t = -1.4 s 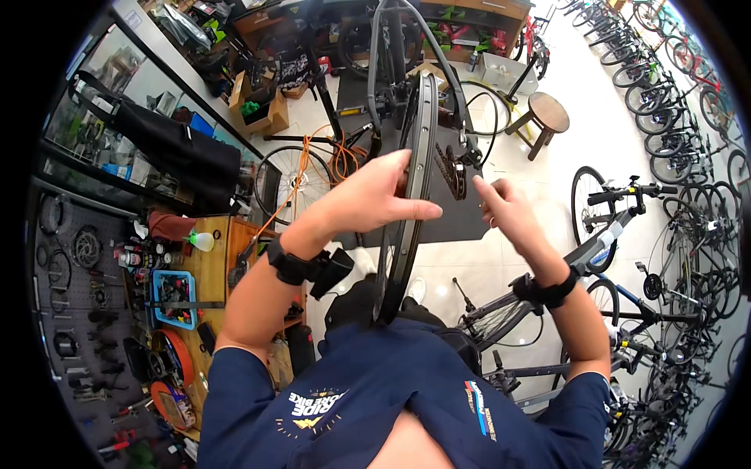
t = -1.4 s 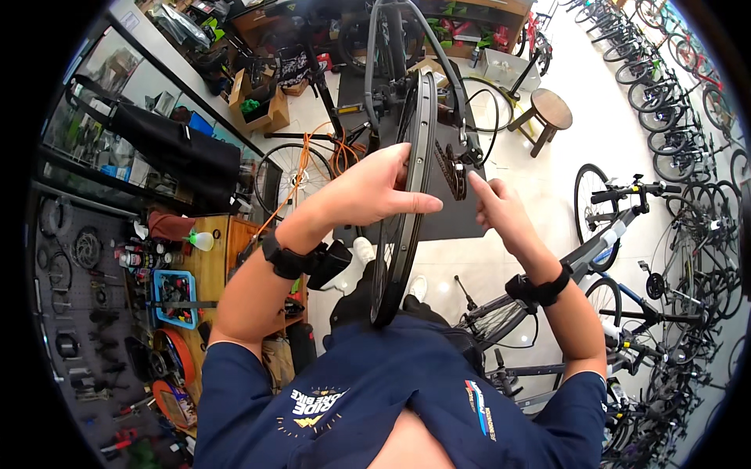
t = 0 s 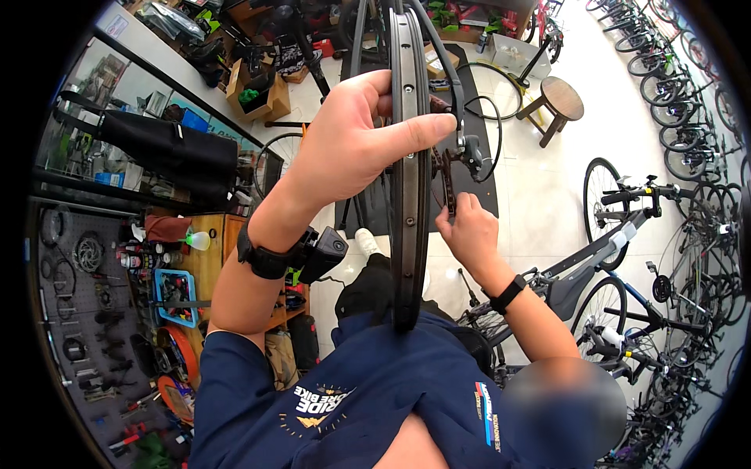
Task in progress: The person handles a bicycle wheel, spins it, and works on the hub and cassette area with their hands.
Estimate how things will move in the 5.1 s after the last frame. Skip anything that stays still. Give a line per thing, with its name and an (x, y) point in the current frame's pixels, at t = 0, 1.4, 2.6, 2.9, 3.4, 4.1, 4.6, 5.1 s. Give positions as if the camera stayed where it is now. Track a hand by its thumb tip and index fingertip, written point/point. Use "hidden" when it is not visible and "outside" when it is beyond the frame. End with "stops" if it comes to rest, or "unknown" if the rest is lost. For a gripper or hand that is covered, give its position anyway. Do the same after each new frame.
black bicycle wheel without tire: (408, 170) (384, 162) (397, 227) (404, 228) (422, 238) (403, 198) (416, 159) (403, 174)
left hand: (450, 127)/(438, 105) (408, 92)/(402, 90) (391, 163)/(386, 166) (395, 111)/(397, 126) (378, 56)/(427, 89) outside/(421, 2) outside outside/(405, 5)
right hand: (444, 208)/(459, 209) (450, 212)/(465, 215) (446, 209)/(461, 212) (442, 209)/(458, 212) (440, 212)/(454, 215) (442, 212)/(455, 214) (458, 218)/(460, 213) (450, 213)/(464, 217)

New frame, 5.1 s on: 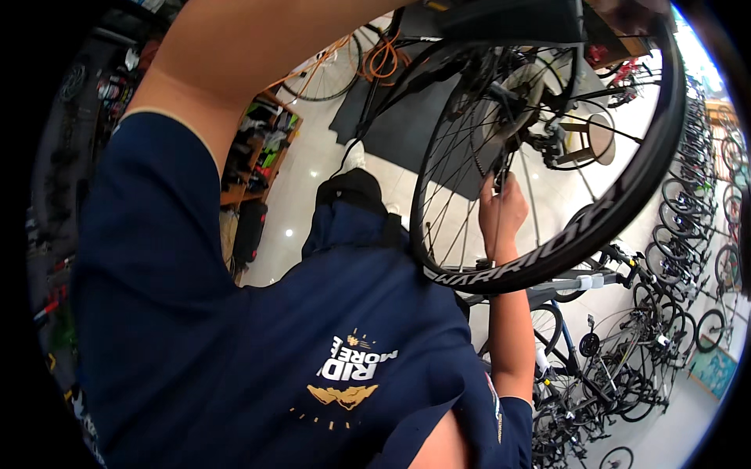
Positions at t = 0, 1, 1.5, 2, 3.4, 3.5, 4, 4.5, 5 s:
black bicycle wheel without tire: (522, 117) (527, 102) (525, 99) (551, 66) (574, 26) (575, 21) (537, 61) (525, 89) (557, 64)
rear derailleur with chain: (510, 158) (516, 156) (516, 158) (512, 160) (488, 180) (486, 182) (496, 164) (509, 149) (527, 138)
right hand: (489, 174)/(498, 185) (493, 176)/(501, 186) (490, 181)/(500, 191) (484, 187)/(491, 188) (469, 191)/(472, 191) (471, 189)/(479, 195) (471, 185)/(478, 183) (484, 170)/(494, 178) (706, 113)/(641, 67)

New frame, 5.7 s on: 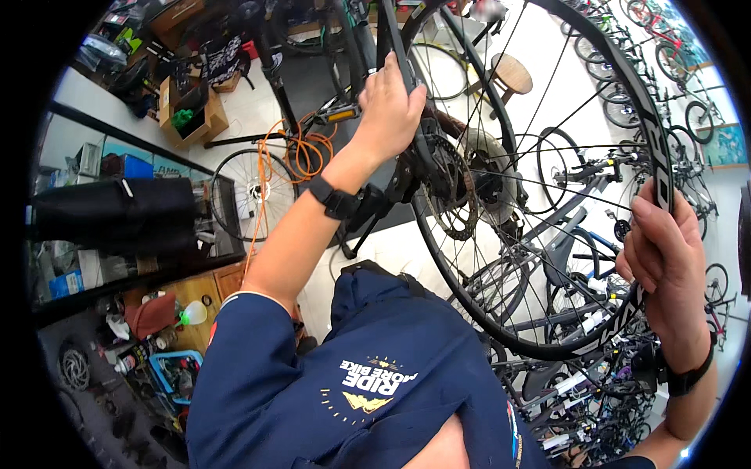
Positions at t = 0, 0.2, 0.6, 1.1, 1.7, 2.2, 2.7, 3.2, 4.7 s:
black bicycle wheel without tire: (499, 176) (496, 172) (493, 168) (516, 116) (518, 111) (506, 112) (504, 137) (485, 171) (582, 219)
left hand: (424, 89)/(390, 55) (423, 92)/(394, 57) (421, 94)/(396, 61) (413, 107)/(390, 64) (410, 114)/(383, 69) (414, 109)/(388, 63) (403, 106)/(388, 94) (413, 157)/(424, 177) (617, 311)/(618, 195)
right hand: (638, 197)/(638, 204) (638, 183)/(636, 191) (644, 155)/(640, 168) (635, 164)/(645, 193) (651, 225)/(652, 199) (659, 203)/(641, 159) (652, 88)/(661, 133) (664, 74)/(657, 91) outside

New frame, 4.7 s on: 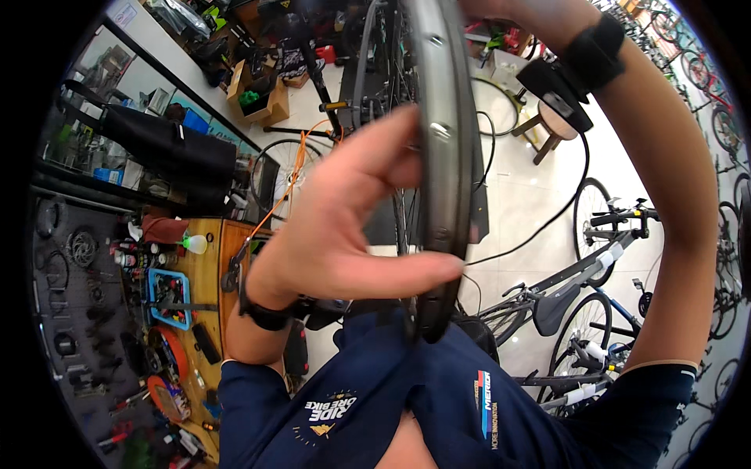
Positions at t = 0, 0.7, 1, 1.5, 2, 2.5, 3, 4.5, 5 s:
black bicycle wheel without tire: (437, 158) (449, 131) (413, 142) (398, 146) (420, 148) (440, 164) (459, 168) (419, 78) (382, 126)
left hand: (456, 268)/(441, 106) (387, 6)/outside outside outside outside outside outside outside outside
right hand: outside (483, 248)/(474, 239) (426, 307)/(417, 254) (417, 276)/(410, 251) (460, 286)/(456, 275) (473, 313)/(476, 317) (443, 353)/(440, 363) (433, 275)/(415, 279) (408, 260)/(404, 278)

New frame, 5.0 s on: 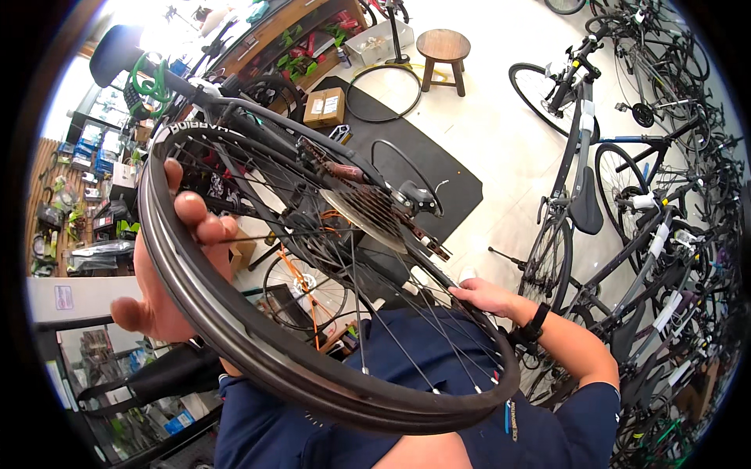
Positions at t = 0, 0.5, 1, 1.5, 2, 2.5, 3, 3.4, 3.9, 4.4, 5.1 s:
black bicycle wheel without tire: (334, 246) (342, 250) (377, 266) (391, 269) (359, 244) (351, 242) (350, 241) (353, 235) (367, 204) (381, 199) (392, 307)
left hand: (113, 339)/(169, 153) (106, 312)/(179, 159) (104, 290)/(168, 170) (111, 333)/(153, 192) (119, 355)/(119, 279) (185, 277)/(143, 282) (167, 268)/(173, 291) (162, 267)/(174, 282) (135, 227)/(169, 239) (97, 208)/(169, 222) (79, 250)/(156, 199)
right hand: (449, 291)/(457, 304) (462, 294)/(459, 293) (469, 288)/(462, 294) (468, 201)/(459, 203) (426, 178)/(421, 187) (358, 142)/(350, 142) (315, 174)/(319, 169) (317, 174)/(321, 169) (321, 171)/(331, 163) (323, 165)/(333, 161) (460, 227)/(431, 233)

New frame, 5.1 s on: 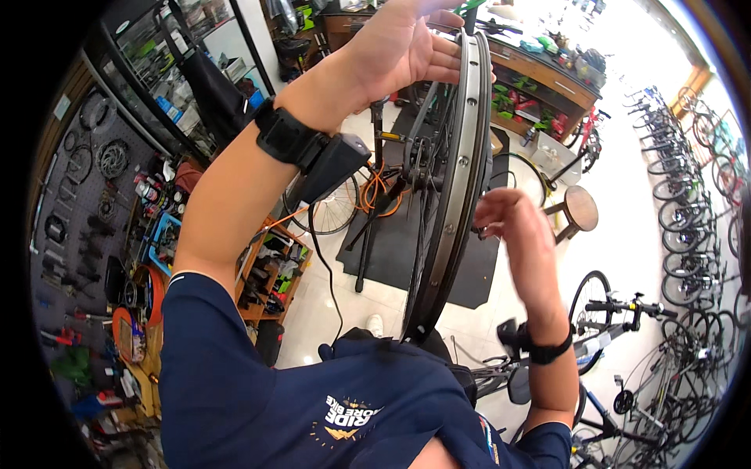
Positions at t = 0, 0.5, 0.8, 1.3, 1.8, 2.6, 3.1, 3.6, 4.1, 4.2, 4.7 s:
black bicycle wheel without tire: (448, 182) (416, 196) (413, 181) (411, 157) (414, 153) (412, 165) (432, 159) (441, 162) (426, 171) (429, 186) (417, 225)
left hand: outside/(470, 29) outside/(491, 23) outside/(508, 31) (420, 138)/(407, 125) (422, 144)/(414, 136) (421, 144)/(406, 135) (416, 146)/(400, 137) (413, 143)/(398, 136) (407, 150)/(391, 149) (388, 170)/(377, 170) (225, 319)/(224, 322)
right hand: (515, 200)/(492, 197) (438, 204)/(470, 191) (458, 123)/(463, 118) (475, 102)/(469, 106) (475, 98)/(471, 103) (492, 83)/(468, 93) (511, 53)/(466, 73) (527, 72)/(452, 91) (533, 64)/(490, 68) (550, 76)/(512, 72) (424, 216)/(404, 219)

